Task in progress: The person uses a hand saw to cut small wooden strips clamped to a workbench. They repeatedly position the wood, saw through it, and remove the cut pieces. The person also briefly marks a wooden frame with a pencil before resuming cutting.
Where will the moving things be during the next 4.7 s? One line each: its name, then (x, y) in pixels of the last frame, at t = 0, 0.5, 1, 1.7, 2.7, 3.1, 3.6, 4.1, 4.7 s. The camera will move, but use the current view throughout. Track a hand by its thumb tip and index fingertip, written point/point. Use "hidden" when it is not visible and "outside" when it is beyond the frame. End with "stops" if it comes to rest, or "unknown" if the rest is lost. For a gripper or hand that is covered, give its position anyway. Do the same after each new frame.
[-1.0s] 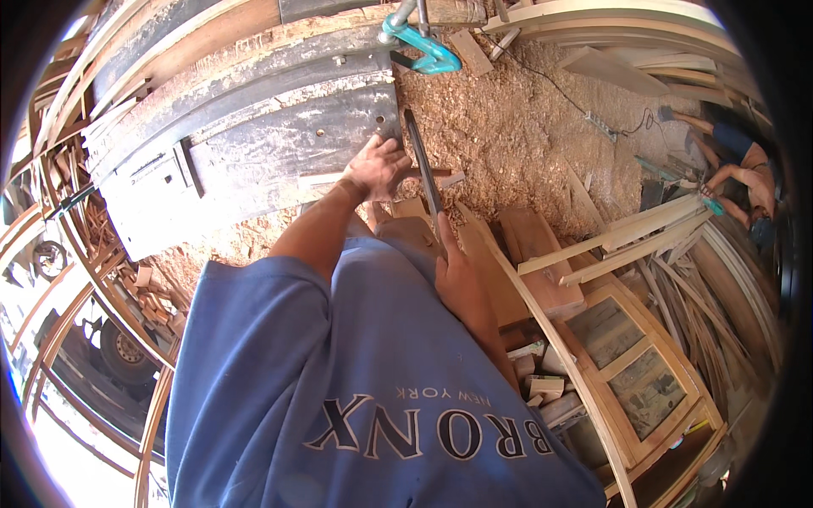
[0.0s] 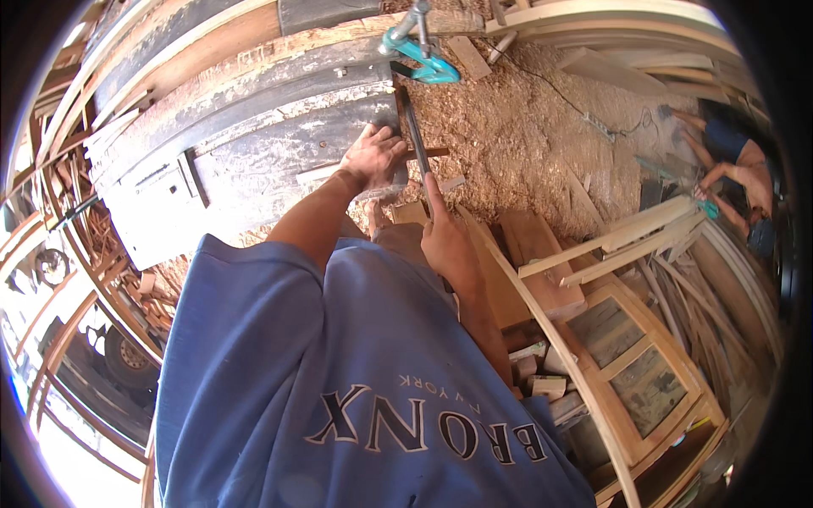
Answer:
hand saw: (418, 150) (425, 167) (417, 140) (430, 182) (430, 173) (420, 149) (489, 264) (370, 149) (266, 143)
short wooden strip: (372, 160) (371, 154) (371, 155) (371, 156) (370, 150) (357, 153) (371, 154) (272, 233) (200, 249)
left hand: (393, 169)/(399, 152) (393, 173)/(399, 140) (393, 165)/(398, 138) (392, 171)/(398, 144) (393, 157)/(406, 137) (398, 154)/(406, 140) (406, 156)/(424, 137) (235, 219)/(224, 212) (172, 247)/(176, 244)
right hand: (433, 224)/(436, 175) (440, 254)/(443, 205) (440, 222)/(437, 171) (449, 264)/(451, 210) (449, 247)/(451, 193) (439, 223)/(441, 171) (479, 289)/(493, 264) (424, 198)/(421, 173) (219, 261)/(212, 239)

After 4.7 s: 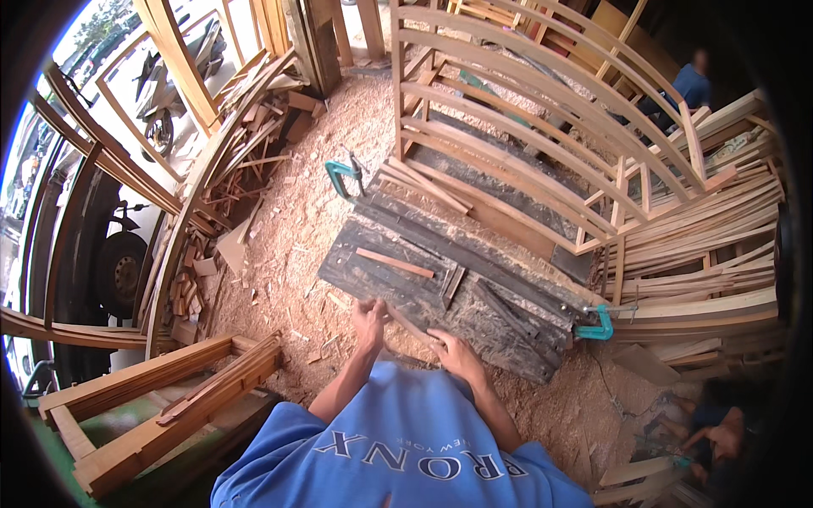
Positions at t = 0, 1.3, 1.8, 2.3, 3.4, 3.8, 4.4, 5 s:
short wooden strip: (409, 325) (523, 243) hidden hidden hidden hidden hidden hidden
left hand: (381, 300)/(376, 300) (313, 327)/(313, 324) (320, 360)/(318, 361) (324, 376)/(325, 375) (327, 353)/(332, 360) (236, 305)/(239, 305) (255, 268)/(258, 268) (288, 252)/(291, 252)
right hand: (430, 346)/(431, 329) (549, 255)/(548, 255) (540, 232)/(544, 226) (301, 282)/(294, 278) (93, 262)/(104, 255) (118, 140)/(132, 147) (242, 182)/(247, 182) (200, 222)/(201, 223)

